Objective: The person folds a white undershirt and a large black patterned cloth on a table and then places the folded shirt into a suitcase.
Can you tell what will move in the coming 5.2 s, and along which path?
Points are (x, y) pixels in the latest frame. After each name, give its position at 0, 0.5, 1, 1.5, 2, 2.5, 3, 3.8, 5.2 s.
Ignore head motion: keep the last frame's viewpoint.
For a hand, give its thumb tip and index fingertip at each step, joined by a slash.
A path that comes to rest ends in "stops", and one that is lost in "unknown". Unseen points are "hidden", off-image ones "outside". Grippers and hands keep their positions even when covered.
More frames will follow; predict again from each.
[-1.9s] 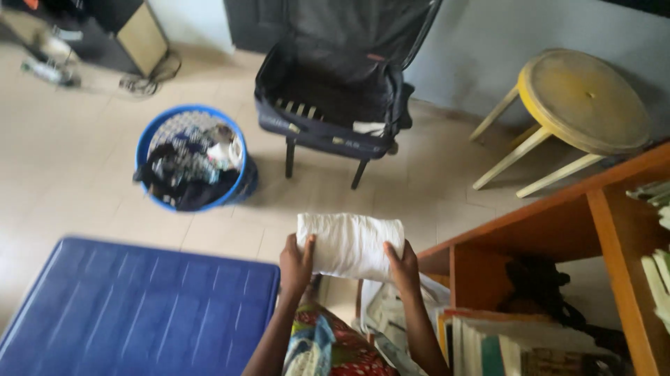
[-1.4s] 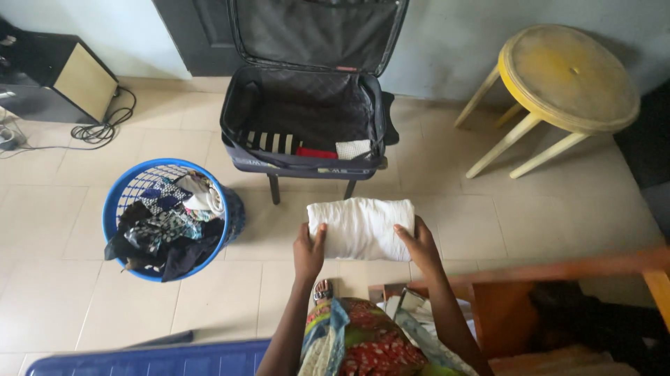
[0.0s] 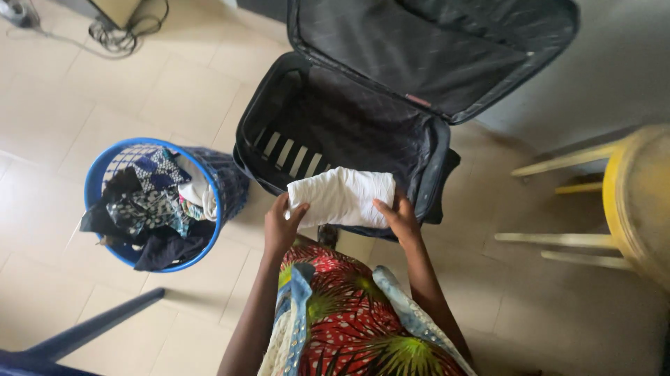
folded white undershirt: (341, 197) (330, 180) (331, 173) (348, 164) (333, 170) (339, 173) (334, 152) (366, 198) (366, 198)
left hand: (307, 205)/(298, 196) (297, 186)/(289, 179) (296, 170)/(294, 158) (325, 146)/(316, 144) (309, 159)/(303, 154) (326, 161)/(327, 144) (330, 161)/(331, 148) (306, 128)/(321, 128) (151, 353)/(158, 341)
right hand: (376, 202)/(380, 188) (357, 186)/(369, 170) (348, 193)/(366, 180) (369, 159)/(374, 161) (349, 166)/(353, 167) (347, 182)/(365, 172) (345, 173)/(364, 160) (351, 129)/(344, 126) (207, 293)/(199, 293)

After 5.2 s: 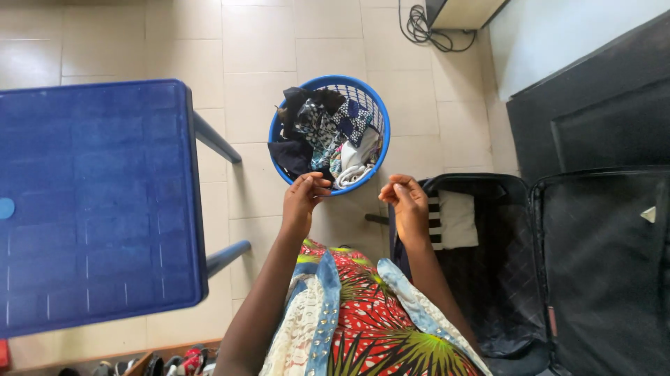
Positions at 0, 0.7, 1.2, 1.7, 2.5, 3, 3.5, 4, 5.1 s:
black cloth with blue floral pattern: (317, 125) (317, 125) (317, 125) (342, 134) (340, 131) (346, 147) (349, 166) (369, 231) (311, 264)
left hand: (309, 179)/(320, 177) (291, 169)/(301, 167) (338, 145)/(345, 144) (337, 153)/(343, 153) (346, 147)/(336, 133) (344, 141)/(335, 124) (331, 203)/(321, 195) (381, 347)/(369, 349) outside
right hand: (398, 186)/(392, 180) (385, 160)/(381, 156) (376, 150)/(374, 149) (361, 179)/(355, 168) (372, 116)/(367, 114) (345, 171)/(340, 163) (380, 142)/(376, 148) (387, 201)/(381, 206) (296, 209)/(279, 210)

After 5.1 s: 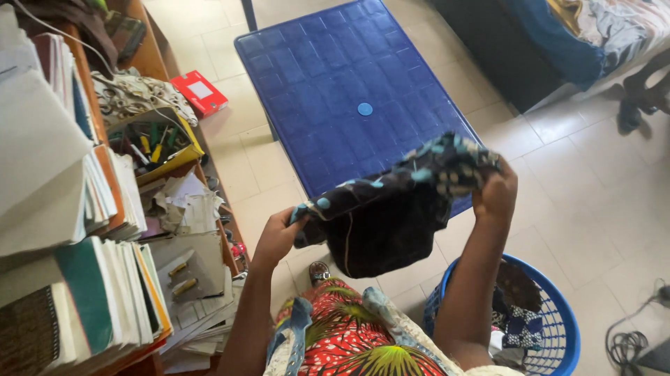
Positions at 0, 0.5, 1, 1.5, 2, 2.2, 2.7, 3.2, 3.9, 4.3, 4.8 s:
black cloth with blue floral pattern: (389, 209) (345, 58) (361, 6) (369, 17) (392, 23) outside (402, 11) (418, 4) (404, 41) (399, 27) (393, 9)
left hand: (305, 215)/(307, 214) (306, 100)/(306, 94) outside (319, 29)/(302, 31) outside outside (317, 46)/(316, 38) (374, 2)/(373, 8) (313, 55)/(309, 49) (308, 31)/(304, 29) (317, 72)/(326, 65)
right hand: (483, 165)/(479, 151) (306, 136)/(325, 96) (369, 104)/(370, 96) (371, 133)/(381, 120) (460, 98)/(462, 101) (525, 31)/(537, 16) (398, 153)/(406, 139) (445, 121)/(452, 120) (381, 160)/(379, 164) (367, 174)/(376, 178) (332, 99)/(341, 99)

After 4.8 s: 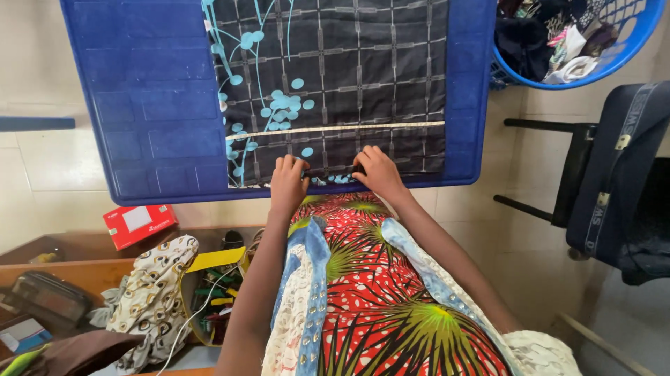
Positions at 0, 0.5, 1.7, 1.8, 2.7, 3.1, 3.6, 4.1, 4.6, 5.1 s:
black cloth with blue floral pattern: (333, 78) (329, 78) (344, 77) (348, 75) (341, 82) (340, 84) (341, 101) (350, 131) (351, 141) (360, 102)
left hand: (308, 180)/(306, 167) (311, 175)/(309, 171) (268, 168)/(257, 153) (260, 166)/(238, 152) (250, 150)/(236, 139) (254, 157)/(240, 152) (242, 151)/(232, 153) (257, 106)/(240, 102) (240, 103)/(242, 103) outside
right hand: (353, 177)/(358, 166) (356, 166)/(359, 163) (417, 154)/(425, 145) (429, 154)/(449, 142) (438, 153)/(455, 140) (441, 151)/(455, 143) (439, 150)/(449, 142) (433, 112)/(461, 93) (449, 92)/(459, 84) outside

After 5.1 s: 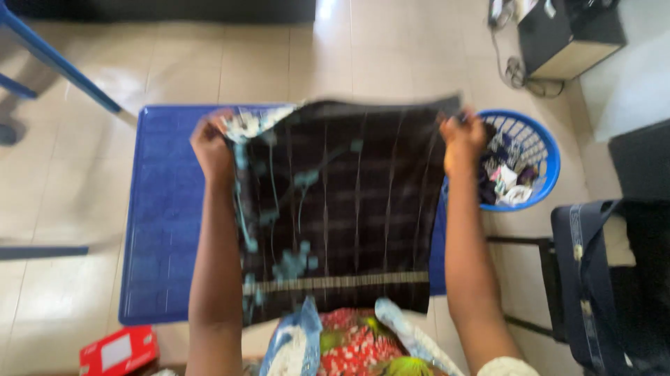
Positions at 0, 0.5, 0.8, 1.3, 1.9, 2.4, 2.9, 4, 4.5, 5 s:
black cloth with blue floral pattern: (337, 204) (331, 220) (331, 224) (334, 223) (325, 222) (328, 222) (336, 211) (330, 215) (340, 193) (340, 211)
left hand: (222, 120)/(228, 121) (219, 246)/(224, 241) (232, 268)/(240, 267) (246, 260)/(236, 255) (236, 278)/(227, 280) (256, 272)/(250, 276) (245, 249)/(247, 254) (249, 260)/(242, 270) (185, 190)/(197, 192) (202, 204)/(213, 200)
right hand: (450, 121)/(463, 107) (445, 211)/(452, 200) (434, 246)/(437, 243) (441, 236)/(447, 232) (424, 264)/(434, 258) (419, 258)/(426, 251) (441, 215)/(450, 206) (432, 220)/(435, 229) (504, 179)/(493, 173) (482, 177)/(472, 182)

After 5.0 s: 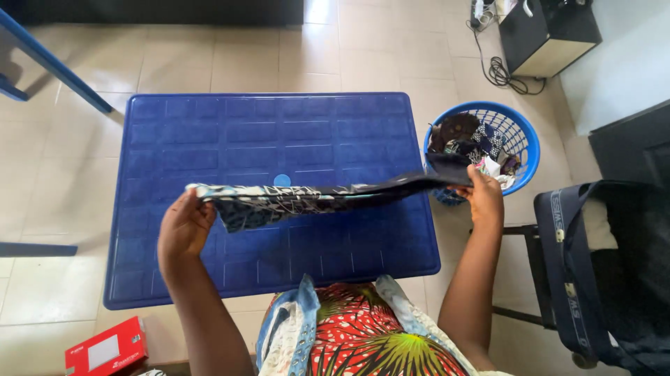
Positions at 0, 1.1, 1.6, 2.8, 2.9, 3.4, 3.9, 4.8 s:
black cloth with blue floral pattern: (330, 198) (321, 194) (316, 193) (319, 194) (316, 196) (317, 197) (321, 200) (324, 166)
left hand: (189, 190)/(201, 186) (244, 254)/(240, 255) (241, 265)/(231, 268) (231, 245)/(228, 244) (235, 254)/(233, 253) (244, 262)/(234, 262) (240, 263)/(238, 267) (184, 174)/(193, 172)
right hand: (470, 166)/(461, 171) (408, 216)/(413, 216) (416, 227)/(421, 226) (427, 211)/(427, 210) (421, 220)/(422, 219) (410, 227)/(421, 226) (418, 228)/(420, 228) (466, 150)/(462, 148)

